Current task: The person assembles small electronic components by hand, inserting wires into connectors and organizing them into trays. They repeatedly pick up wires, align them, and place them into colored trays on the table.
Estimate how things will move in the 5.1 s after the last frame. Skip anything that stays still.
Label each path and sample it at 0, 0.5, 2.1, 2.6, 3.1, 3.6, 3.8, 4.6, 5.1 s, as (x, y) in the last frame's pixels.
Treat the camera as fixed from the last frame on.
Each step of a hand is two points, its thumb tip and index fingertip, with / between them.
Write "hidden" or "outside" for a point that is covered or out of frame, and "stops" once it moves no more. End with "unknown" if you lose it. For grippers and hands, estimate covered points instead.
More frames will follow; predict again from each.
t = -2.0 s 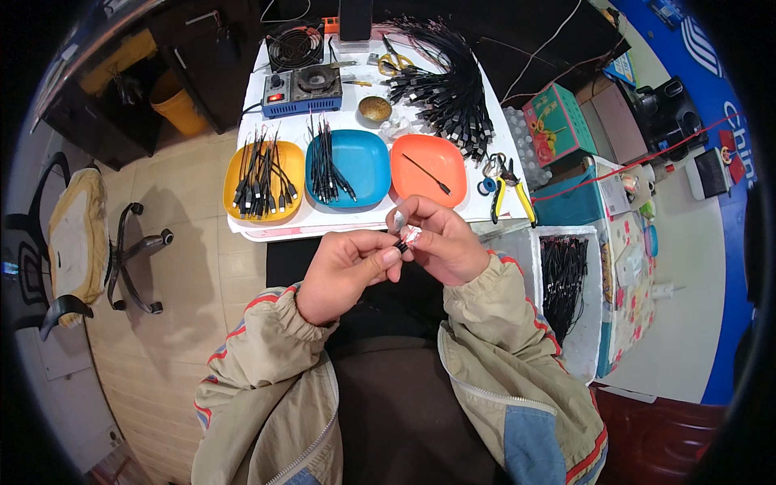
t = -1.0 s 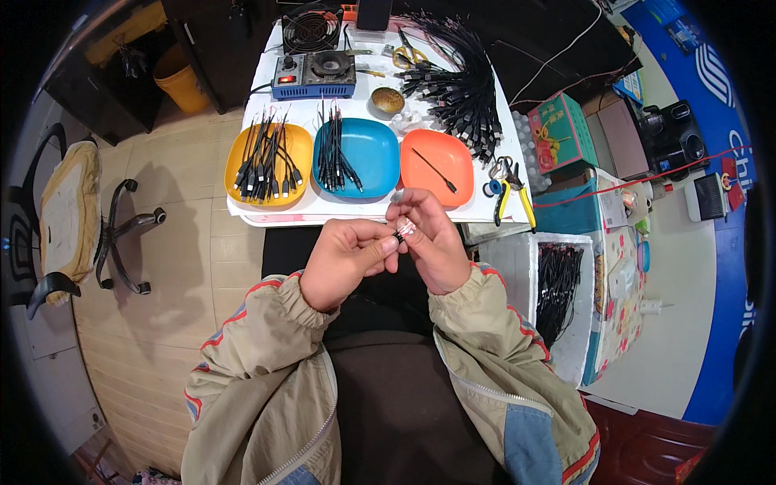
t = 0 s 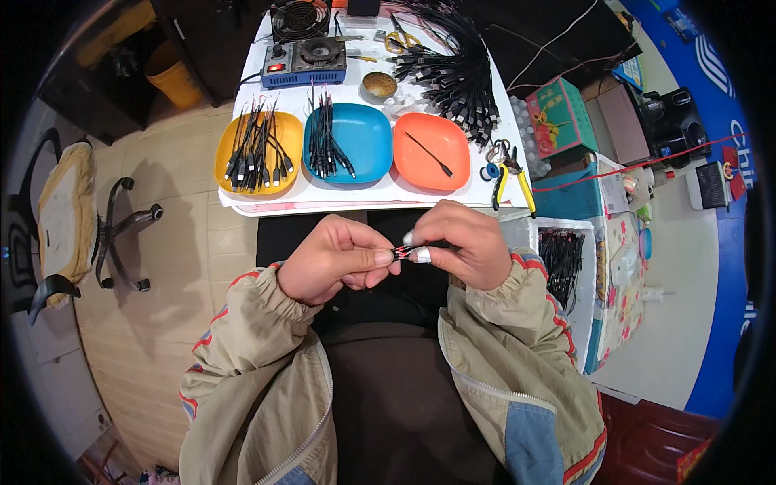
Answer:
long black multi-head cable: (399, 253) (403, 258) (394, 250) (397, 267) (386, 264) (398, 265) (389, 262) (397, 270) (396, 249)
left hand: (389, 254)/(396, 266) (393, 257)/(399, 270) (385, 256)/(392, 256) (384, 266)/(397, 261) (376, 260)/(385, 263) (382, 262)/(392, 257) (379, 262)/(386, 259) (384, 268)/(402, 265) (387, 254)/(398, 246)
right hand: (420, 258)/(417, 236) (419, 259)/(420, 247) (413, 261)/(412, 236) (415, 265)/(418, 258) (409, 271)/(406, 248) (407, 263)/(399, 261) (411, 265)/(412, 248) (412, 274)/(415, 262) (409, 262)/(411, 241)

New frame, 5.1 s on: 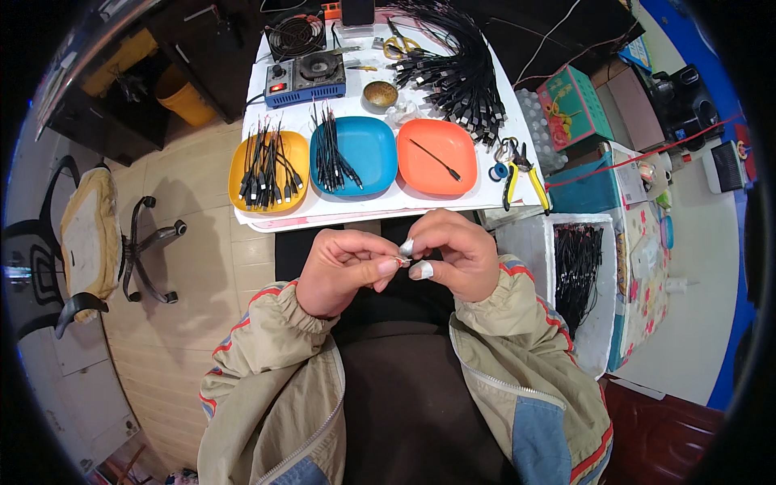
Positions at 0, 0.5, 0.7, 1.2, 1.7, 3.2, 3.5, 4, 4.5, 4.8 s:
long black multi-head cable: (399, 259) (379, 132) (393, 86) (309, 204) (310, 206) (311, 72) (315, 68) (383, 165) (668, 254) (626, 251)
left hand: (390, 264)/(401, 256) (373, 141)/(377, 136) (377, 94)/(385, 88) (377, 104)/(378, 100) (379, 103)/(379, 100) (302, 70)/(307, 67) (308, 66)/(313, 62) (385, 162)/(388, 141) (414, 195)/(419, 171) (339, 209)/(345, 196)
right hand: (412, 272)/(412, 251) (438, 196)/(427, 189) (418, 205)/(409, 209) (413, 208)/(407, 209) (410, 212)/(404, 212) (407, 225)/(400, 227) (406, 228)/(398, 228) (379, 219)/(368, 177) (655, 270)/(638, 264) (621, 269)/(621, 269)

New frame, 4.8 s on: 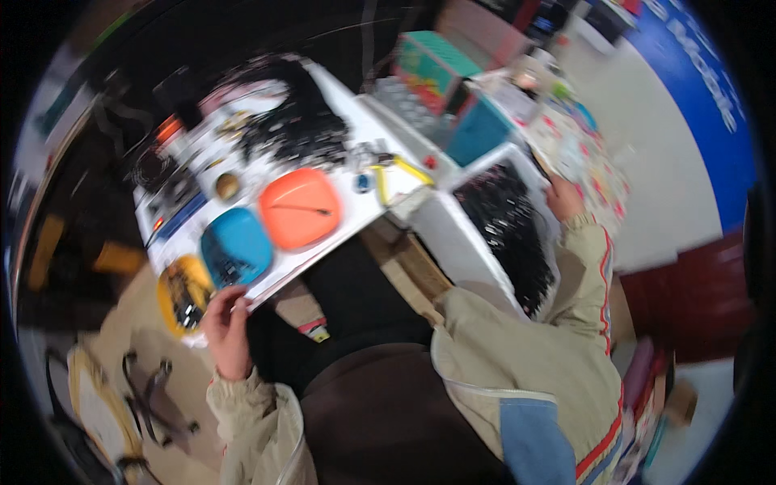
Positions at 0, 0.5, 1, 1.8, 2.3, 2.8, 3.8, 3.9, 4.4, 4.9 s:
short black connector cable: hidden hidden (174, 267) (190, 281) (221, 293) (237, 292) (253, 301) (253, 299) (251, 282) (257, 285)
short black connector cable: hidden hidden (229, 251) (243, 302) (244, 312) (239, 293) (253, 301) (254, 298) (254, 282) (259, 286)
short black connector cable: (301, 209) (301, 209) (301, 209) (301, 209) (301, 209) (301, 209) (301, 209) (301, 209) (302, 237) (304, 269)
left hand: (242, 301)/(241, 288) (182, 278)/(177, 277) (185, 265)/(181, 271) (185, 285)/(190, 278) (219, 299)/(225, 291) (234, 297)/(240, 289) (247, 307)/(249, 309) (249, 305)/(250, 302) (252, 292)/(256, 281) (241, 261)/(250, 251)
right hand: (547, 185)/(547, 185) (379, 198)/(368, 190) (229, 244)/(238, 240) (236, 297)/(243, 294) (256, 317)/(257, 307) (260, 306)/(265, 298) (255, 287)/(249, 284) (257, 285)/(249, 281) (283, 231)/(283, 225) (280, 247)/(280, 245)

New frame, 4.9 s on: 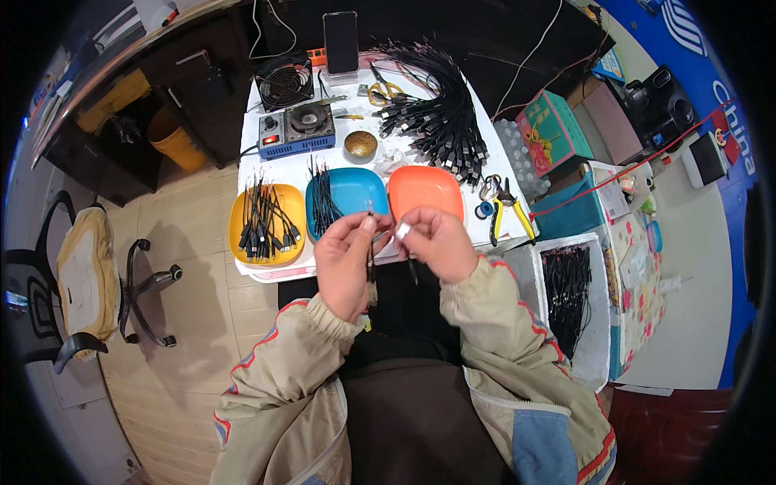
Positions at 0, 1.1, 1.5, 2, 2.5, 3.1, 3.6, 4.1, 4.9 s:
short black connector cable: (370, 252) (403, 257) (407, 261) (410, 261) (413, 266) (417, 269) (404, 270) (394, 256) (381, 241)
short black connector cable: (372, 255) (405, 257) (408, 261) (411, 261) (414, 266) (418, 269) (407, 270) (395, 257) (382, 242)
short black connector cable: (410, 259) (411, 257) (412, 267) (413, 264) (415, 268) (419, 271) (406, 274) (396, 260) (383, 245)
left hand: (368, 222)/(378, 218) (400, 266)/(403, 254) (400, 266)/(405, 254) (406, 267)/(411, 256) (409, 265)/(419, 269) (410, 267)/(420, 270) (400, 264)/(412, 275) (394, 255)/(400, 254) (378, 241)/(385, 246)
right hand: (402, 229)/(401, 226) (435, 257)/(432, 240) (441, 254)/(431, 251) (425, 264)/(430, 253) (436, 262)/(434, 251) (430, 268)/(433, 260) (428, 268)/(430, 262) (505, 249)/(513, 238) (596, 211)/(593, 207)

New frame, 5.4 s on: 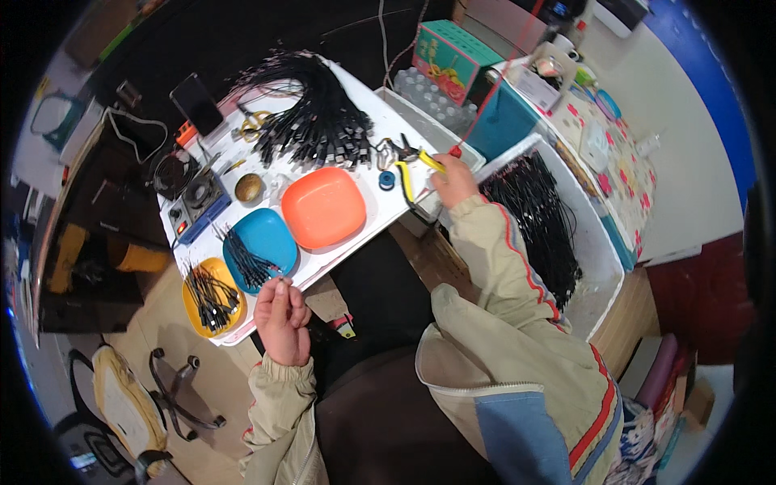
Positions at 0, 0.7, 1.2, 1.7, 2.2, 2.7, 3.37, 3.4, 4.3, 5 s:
short black connector cable: (283, 281) (284, 279) (268, 300) (279, 299) (332, 275) hidden hidden hidden (392, 257) (413, 265)
short black connector cable: (284, 281) (285, 279) (270, 301) (281, 298) (333, 275) hidden hidden hidden (393, 258) (413, 267)
short black connector cable: (286, 284) (286, 281) (272, 303) (284, 301) (335, 276) hidden hidden hidden (393, 260) (411, 269)
clear plastic bag of cables: hidden (423, 138) hidden hidden hidden (382, 147) (389, 131) (393, 130) (420, 251) (449, 243)
left hand: (278, 285)/(286, 282) (278, 277)/(284, 280) (238, 282)/(245, 272) (245, 278)/(253, 271) (324, 282)/(326, 278) (325, 297)/(328, 293) (335, 293)/(336, 288) (336, 290)/(337, 285) (388, 258)/(389, 261) (417, 243)/(423, 250)
right hand: (435, 175)/(436, 158) (407, 269)/(404, 263) (403, 262)/(395, 257) (311, 307)/(308, 311) (428, 233)/(425, 238) (392, 187)/(396, 184) (409, 166)/(405, 161) (410, 167)/(404, 162) (431, 264)/(425, 262) (432, 286)/(434, 272)

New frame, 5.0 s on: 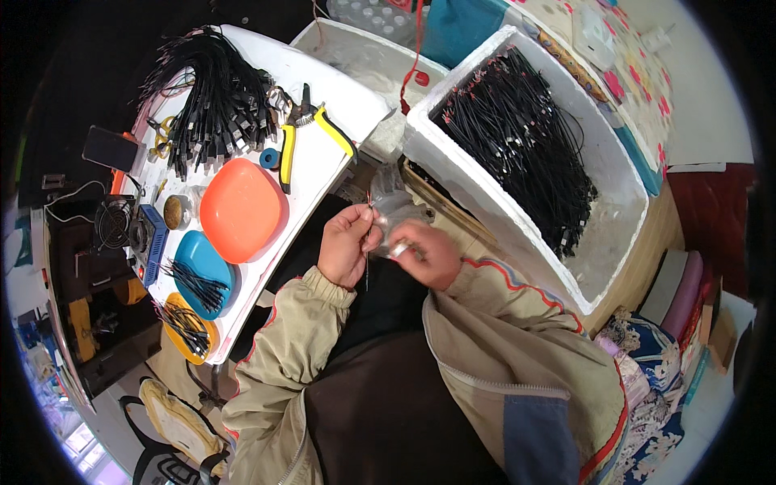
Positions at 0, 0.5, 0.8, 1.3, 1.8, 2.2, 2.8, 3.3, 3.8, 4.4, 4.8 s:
short black connector cable: (369, 236) (352, 234) (385, 255) (279, 381) outside outside outside outside (290, 484) (316, 375) (333, 312)
short black connector cable: (369, 239) (352, 236) (386, 255) (280, 382) outside outside outside outside (292, 484) (317, 375) (334, 312)
short black connector cable: (367, 242) (351, 240) (387, 258) (282, 383) outside outside outside outside (293, 484) (318, 376) (334, 313)
clear plastic bag of cables: (394, 216) (396, 220) (421, 240) (378, 392) outside (303, 444) (303, 433) (310, 423) (315, 395) (296, 388) (321, 300)
left hand: (368, 208)/(377, 215) (352, 200)/(363, 202) (382, 257)/(391, 256) (273, 385)/(284, 376) outside outside outside outside outside/(294, 481) (256, 441)/(254, 440) (328, 318)/(333, 312)
right hand: (403, 251)/(401, 233) (446, 215)/(434, 203) (479, 228)/(460, 215) (576, 477)/(571, 443) outside (387, 417)/(359, 410) (332, 395)/(322, 391) (381, 333)/(362, 317) (350, 311)/(348, 301) (345, 403)/(334, 394) (370, 157)/(362, 161)

